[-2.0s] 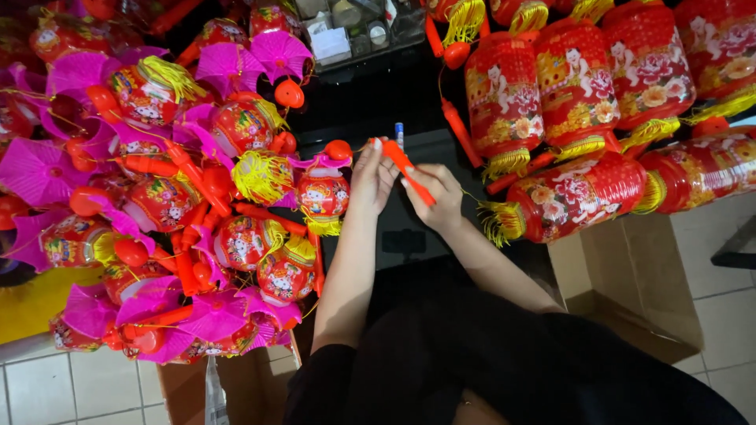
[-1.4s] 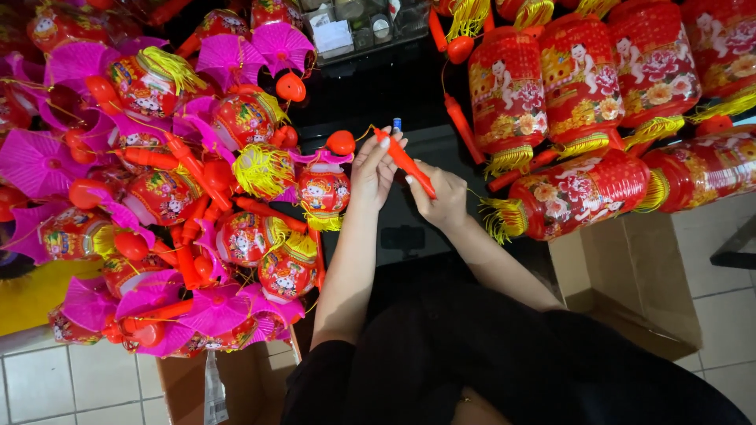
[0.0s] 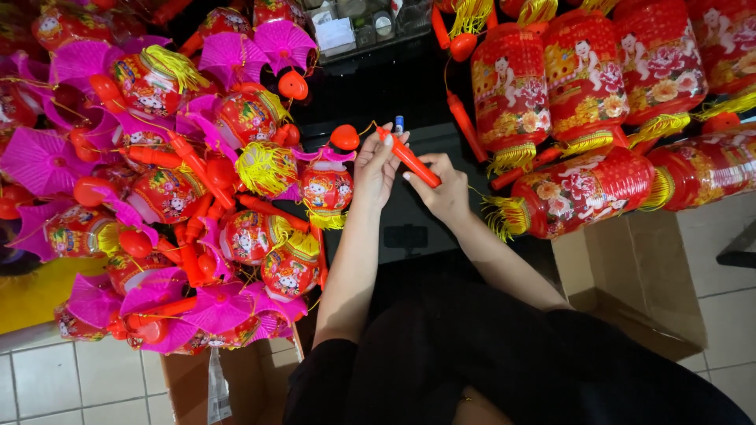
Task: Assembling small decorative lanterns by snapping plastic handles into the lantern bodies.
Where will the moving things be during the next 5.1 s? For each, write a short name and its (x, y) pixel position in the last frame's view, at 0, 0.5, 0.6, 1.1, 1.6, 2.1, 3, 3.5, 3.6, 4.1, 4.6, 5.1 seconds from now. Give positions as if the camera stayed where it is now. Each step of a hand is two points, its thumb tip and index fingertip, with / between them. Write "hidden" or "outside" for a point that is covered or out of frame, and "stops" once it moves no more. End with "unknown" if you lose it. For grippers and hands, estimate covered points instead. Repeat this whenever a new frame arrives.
small red lantern with pink roof, yellow tassel and red handle: (326, 187) (327, 185) (326, 185) (327, 185) (328, 184) (330, 170) (328, 169) (330, 169) (330, 167) stops
left hand: (389, 139)/(389, 125) (390, 139)/(391, 124) (389, 139)/(390, 126) (395, 139)/(397, 124) (400, 141)/(397, 128) (390, 137)/(394, 125) (393, 137)/(395, 130) (396, 139)/(399, 129) (397, 140)/(401, 128) (399, 143)/(403, 126) stops
right hand: (409, 175)/(420, 160) (416, 167)/(415, 167) (415, 170)/(420, 159) (419, 164)/(415, 161) (410, 168)/(417, 158) (417, 165)/(414, 158) (425, 164)/(422, 156) (409, 171)/(419, 160) (411, 169)/(420, 161) (422, 164)/(415, 160) stops

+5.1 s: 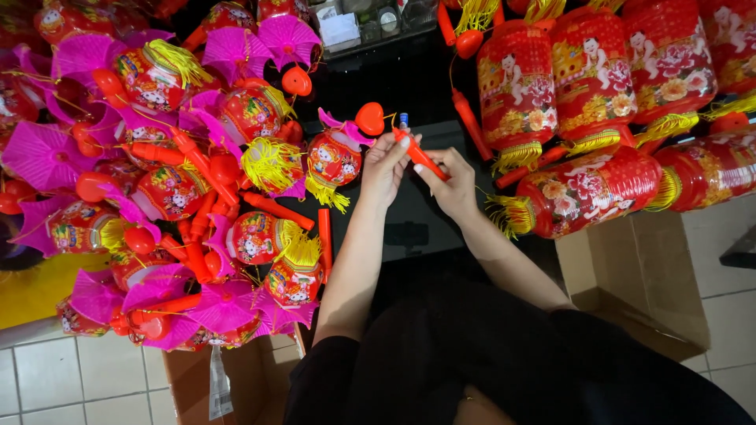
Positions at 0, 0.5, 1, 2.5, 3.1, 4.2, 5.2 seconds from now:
small red lantern with pink roof, yellow tassel and red handle: (334, 158) (337, 155) (336, 155) (342, 141) (340, 139) (371, 176) hidden
small red lantern with pink roof: (255, 321) (255, 321) (255, 321) (255, 321) (255, 321) (255, 321) (224, 349)
left hand: (407, 141)/(406, 131) (408, 144)/(410, 126) (410, 144)/(410, 127) (414, 149)/(416, 131) (414, 148)/(415, 130) (370, 264)/(309, 228) (233, 363)/(210, 388)
right hand: (421, 165)/(426, 152) (422, 167)/(426, 154) (420, 165)/(428, 152) (431, 161)/(426, 153) (418, 171)/(427, 154) (479, 203)/(461, 189) (234, 363)/(207, 331)

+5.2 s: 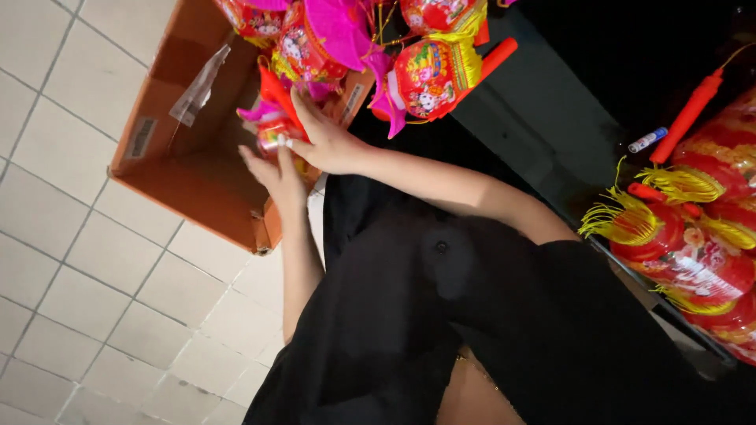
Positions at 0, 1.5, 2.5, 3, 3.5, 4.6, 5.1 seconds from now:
small red lantern with pink roof, yellow tassel and red handle: hidden outside (674, 65) (679, 66) (715, 65) (676, 86) (719, 54)
small red lantern with pink roof: (279, 122) (314, 117) stops
small red lantern with pink roof and yellow tassel: (428, 78) (388, 45) (393, 57) stops
left hand: (285, 143)/(241, 145) (408, 61)/(338, 37) (399, 112)/(340, 88) (598, 98)/(629, 43) (657, 71)/(717, 20) (674, 114)/(742, 13) (626, 107)/(642, 77)
right hand: (290, 145)/(289, 90) outside (674, 76)/(721, 64) (672, 84)/(738, 66) (738, 91)/(747, 53) (753, 86)/(745, 44) (717, 78)/(709, 50)

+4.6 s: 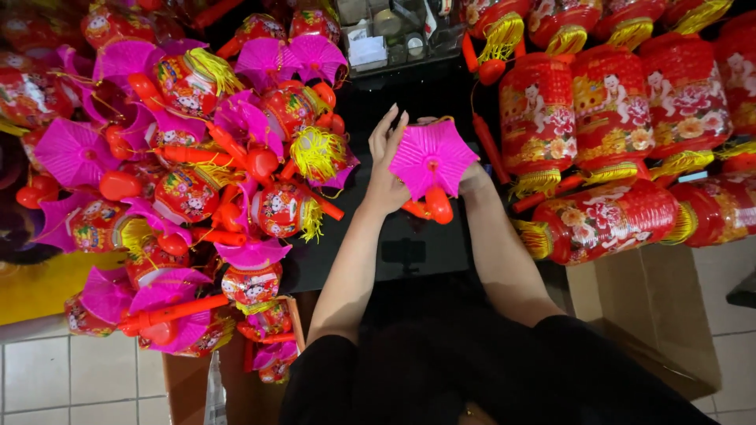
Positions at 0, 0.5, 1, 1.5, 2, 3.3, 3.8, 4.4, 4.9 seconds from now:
small red lantern with pink roof, yellow tassel and red handle: (432, 153) (447, 111) (407, 144) (402, 151) (400, 152) (430, 131) (414, 145) (410, 196) (413, 230)
left hand: (440, 175)/(405, 115) (427, 177)/(417, 157) (412, 167)/(389, 144) (406, 163)/(381, 139) (393, 163)/(381, 139) (385, 156)/(395, 160) (418, 185)/(416, 179) (372, 236)/(315, 180) (402, 235)/(405, 186)
right hand: (480, 114)/(454, 97) (464, 118)/(447, 107) (412, 176)/(418, 141) (398, 188)/(402, 150) (416, 214)/(404, 219) (417, 161)/(432, 142) (426, 208)/(441, 172) (465, 218)/(464, 186) (447, 164)/(443, 145)

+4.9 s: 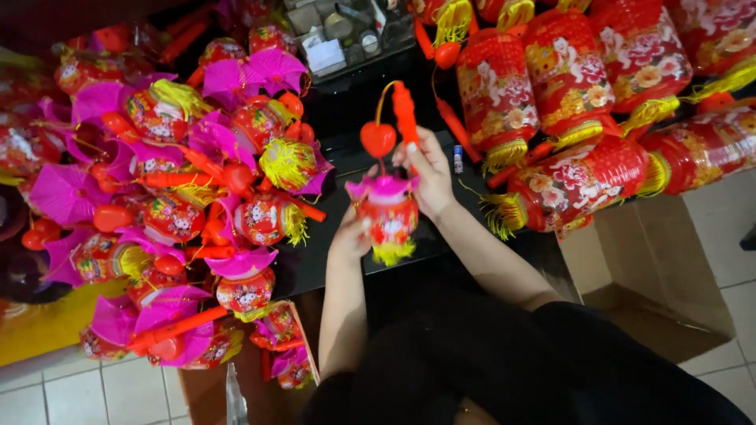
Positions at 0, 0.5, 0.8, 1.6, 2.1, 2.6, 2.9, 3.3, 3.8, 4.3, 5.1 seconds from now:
small red lantern with pink roof, yellow tassel and red handle: (387, 214) (359, 187) (358, 184) (358, 185) (358, 185) (357, 185) (357, 185) (353, 181) (367, 182) (382, 210) (385, 220)
left hand: (376, 219)/(373, 173) (343, 187)/(336, 168) (353, 183)/(323, 157) (358, 186)/(324, 158) (357, 187)/(323, 158) (357, 186)/(323, 159) (357, 185)/(323, 158) (367, 177)/(327, 161) (351, 176)/(353, 171) (392, 244)/(371, 187) (393, 247)/(372, 202)
right hand: (410, 145)/(404, 128) (412, 147)/(397, 142) (402, 158)/(395, 151) (409, 150)/(395, 149) (406, 152)/(393, 153) (407, 153)/(396, 154) (407, 155)/(397, 155) (407, 151)/(400, 154) (407, 156)/(400, 148) (415, 208)/(414, 191) (421, 224)/(419, 201)

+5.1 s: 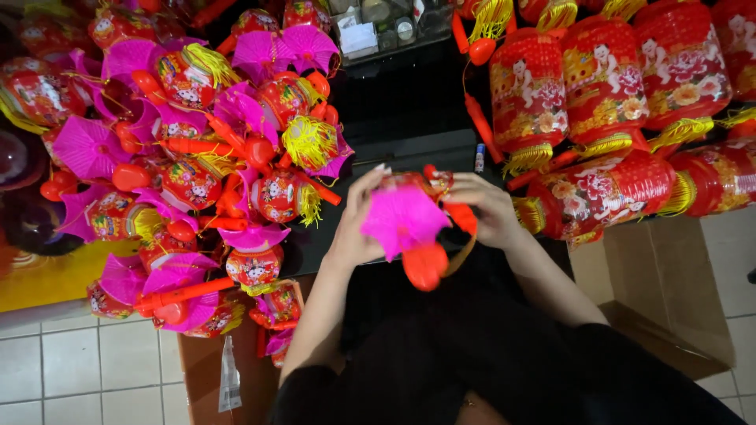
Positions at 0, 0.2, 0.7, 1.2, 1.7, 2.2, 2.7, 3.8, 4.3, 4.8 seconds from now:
small red lantern with pink roof, yellow tassel and red handle: (404, 210) (392, 194) (373, 181) (366, 175) (359, 176) (353, 179) stops
left hand: (409, 238)/(394, 191) (393, 206)/(388, 183) (397, 198)/(355, 179) (425, 141)/(434, 129) (421, 148)/(428, 140) (408, 142)/(416, 136) (411, 140)/(418, 134) stops
right hand: (440, 218)/(441, 195) (439, 182)/(437, 164) (435, 166)/(429, 148) (440, 174)/(447, 153) (436, 183)/(441, 175) (453, 174)/(453, 183) (458, 166)/(454, 177) (442, 175)/(445, 167) (447, 173)/(448, 162) (455, 170)/(449, 164)

